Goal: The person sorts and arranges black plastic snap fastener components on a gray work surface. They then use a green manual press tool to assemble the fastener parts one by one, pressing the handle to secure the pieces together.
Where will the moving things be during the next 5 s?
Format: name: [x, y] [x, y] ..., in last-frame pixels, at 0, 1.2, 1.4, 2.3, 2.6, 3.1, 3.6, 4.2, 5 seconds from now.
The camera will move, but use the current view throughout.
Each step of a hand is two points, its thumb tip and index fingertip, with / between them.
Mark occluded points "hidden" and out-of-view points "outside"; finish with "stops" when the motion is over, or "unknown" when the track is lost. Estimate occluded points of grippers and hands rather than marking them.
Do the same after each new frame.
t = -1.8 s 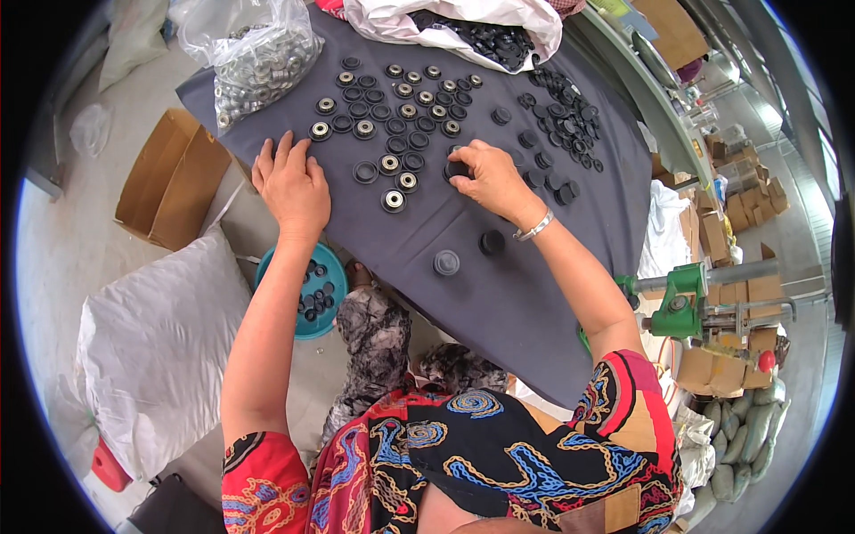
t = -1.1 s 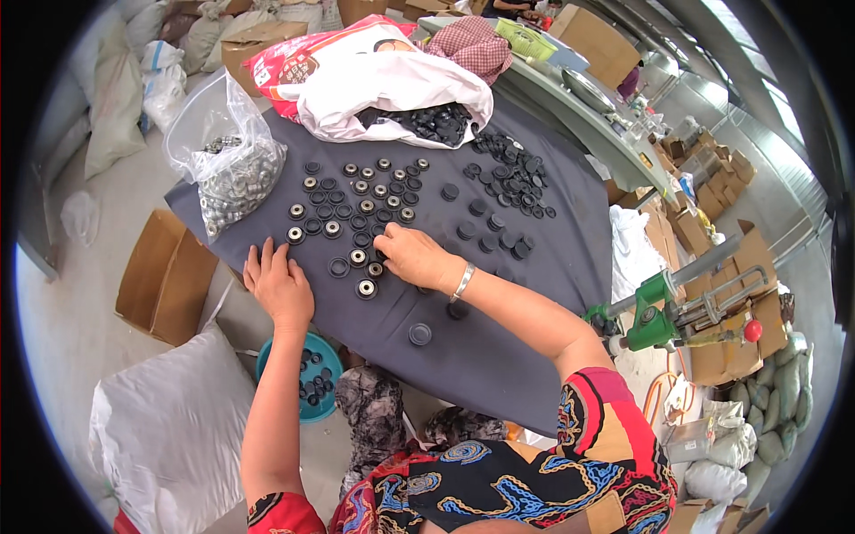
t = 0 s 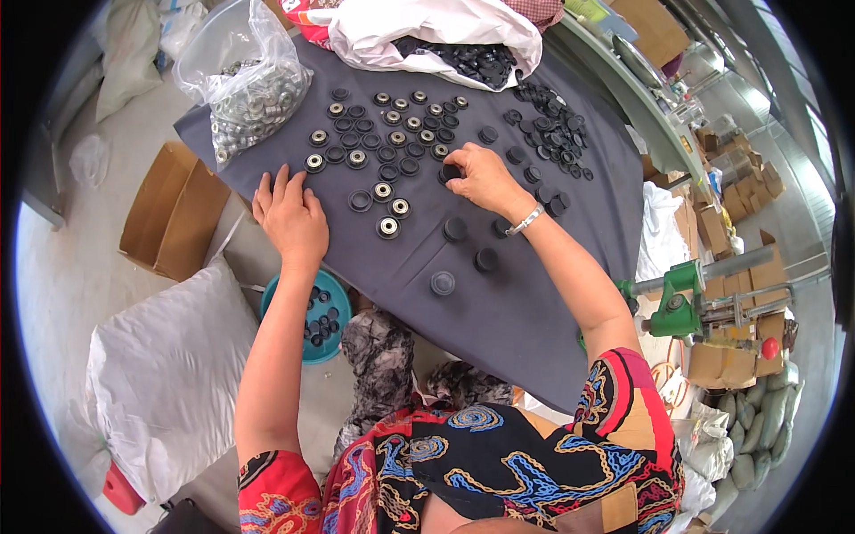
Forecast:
black plastic cap: [409, 167] [422, 173] [434, 184] [430, 201] stops
black plastic cap: [389, 172] [389, 172] [389, 172] [389, 172] [389, 172] [398, 169] [399, 180] [402, 186] hidden
right hand: [452, 185]/[449, 167] [419, 183]/[416, 166] [431, 193]/[429, 175] [428, 213]/[422, 189] [410, 189]/[396, 166] [399, 184]/[397, 164] [402, 199]/[391, 175] [401, 202]/[396, 178] [370, 206]/[361, 188]

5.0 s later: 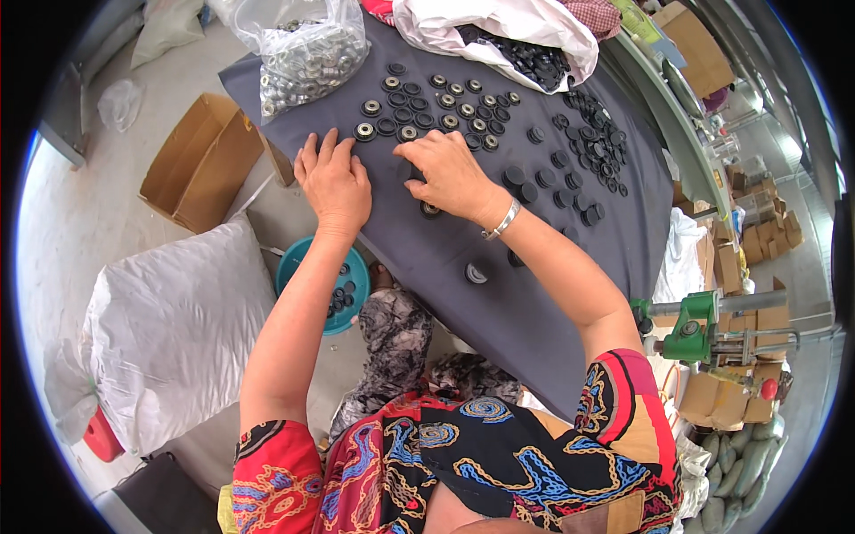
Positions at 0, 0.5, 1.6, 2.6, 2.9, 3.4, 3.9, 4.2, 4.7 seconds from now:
black plastic cap: [414, 174] [435, 202] [437, 227] stops
right hand: [414, 183]/[408, 163] [442, 214]/[431, 189] [471, 152]/[473, 145] [491, 170]/[490, 148] [489, 152]/[490, 131] [501, 175]/[504, 154] [495, 137]/[499, 122] stops

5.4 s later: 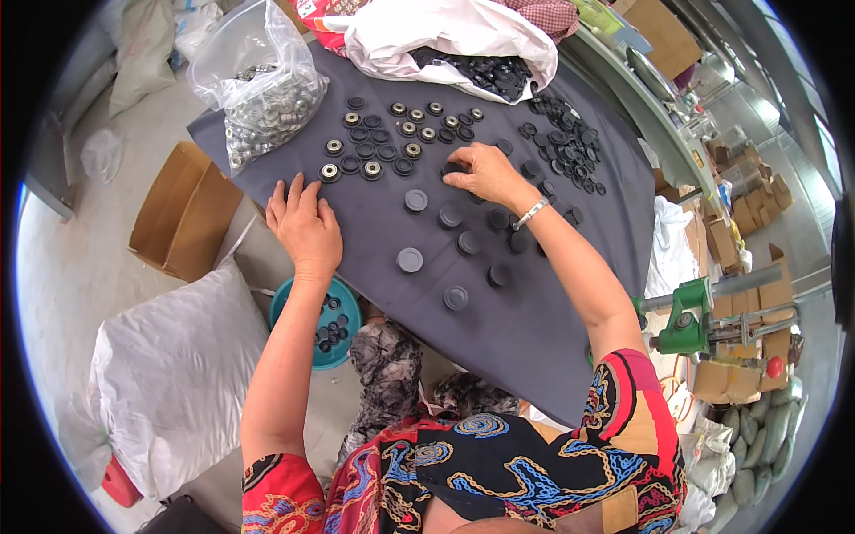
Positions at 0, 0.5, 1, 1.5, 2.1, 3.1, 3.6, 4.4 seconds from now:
black plastic cap: [402, 166] [402, 166] [402, 166] [402, 166] [402, 166] [402, 166] [424, 135] [436, 128]
right hand: [455, 174]/[456, 160] [466, 141]/[473, 129] [472, 153]/[474, 142] [481, 149]/[471, 139] [479, 161]/[472, 145] [428, 165]/[426, 149] [422, 144]/[422, 126] [436, 138]/[433, 123]

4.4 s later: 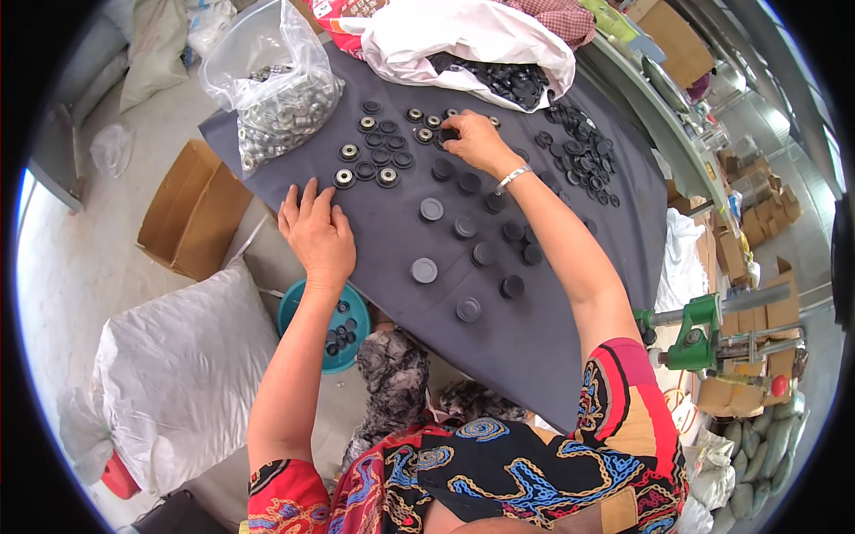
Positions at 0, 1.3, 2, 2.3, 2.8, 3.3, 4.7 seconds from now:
black plastic cap: [448, 135] [459, 154] stops
right hand: [447, 145]/[444, 129] [483, 165]/[481, 149] [476, 135]/[473, 120] [467, 130]/[466, 117] [485, 132]/[480, 122] [488, 140]/[487, 125] [509, 150]/[513, 141]

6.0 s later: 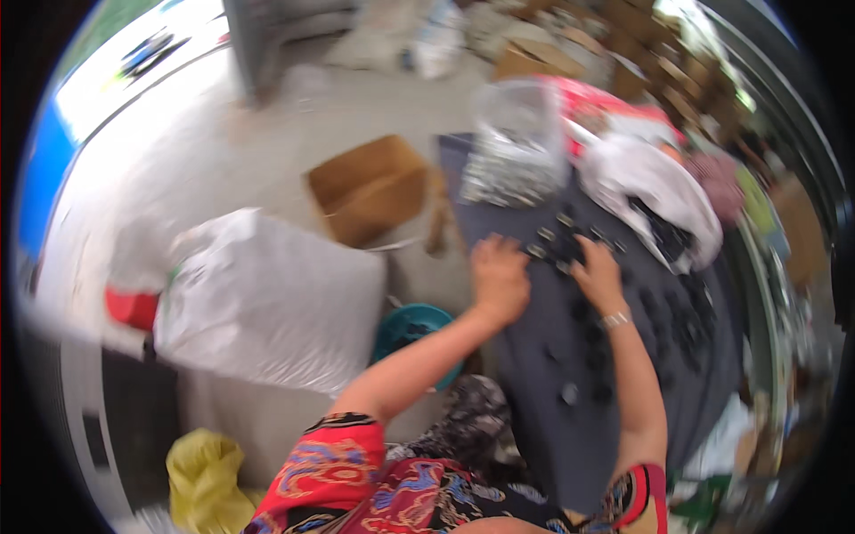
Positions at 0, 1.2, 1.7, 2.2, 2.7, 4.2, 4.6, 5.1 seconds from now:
left hand: [521, 274]/[525, 257] [499, 223]/[486, 193] [499, 225]/[487, 196] stops
right hand: [577, 265]/[581, 240] [615, 254]/[618, 241] [618, 251]/[622, 240] [625, 255]/[632, 247] [573, 238]/[575, 228] [604, 256]/[608, 236] [607, 250]/[610, 235] [582, 254]/[585, 242]

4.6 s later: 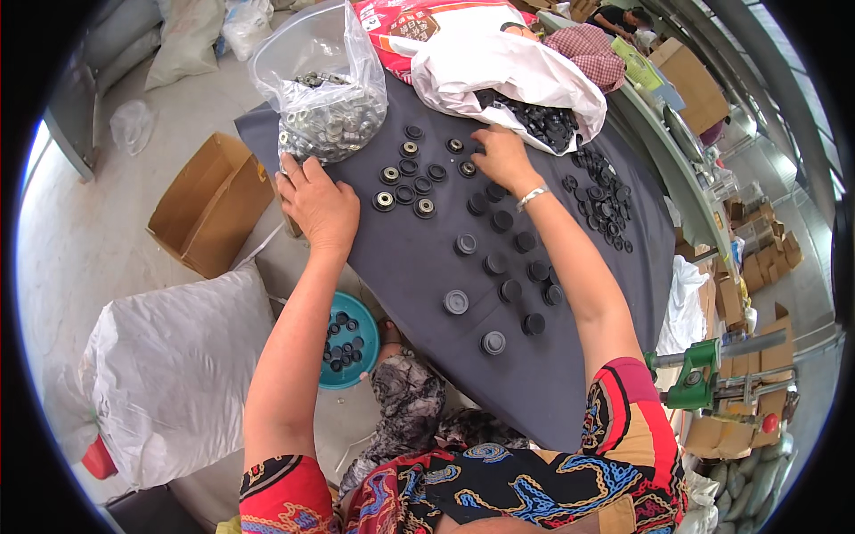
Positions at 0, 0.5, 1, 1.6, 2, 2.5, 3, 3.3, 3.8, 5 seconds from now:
black plastic cap: [437, 172] [444, 165] [463, 132] [471, 147] [470, 148] [469, 150] [469, 150] [469, 150] hidden hidden
black plastic cap: [422, 186] [422, 186] [422, 186] [422, 186] [422, 186] [422, 186] [424, 180] [426, 175] [443, 182] hidden
right hand: [471, 159]/[469, 141] [441, 176]/[441, 161] [459, 145]/[457, 130] [470, 155]/[471, 139] [450, 169]/[448, 153] [478, 154]/[475, 145] [421, 189]/[419, 174] [421, 183]/[426, 171] [446, 190]/[445, 177] [448, 195]/[453, 176]

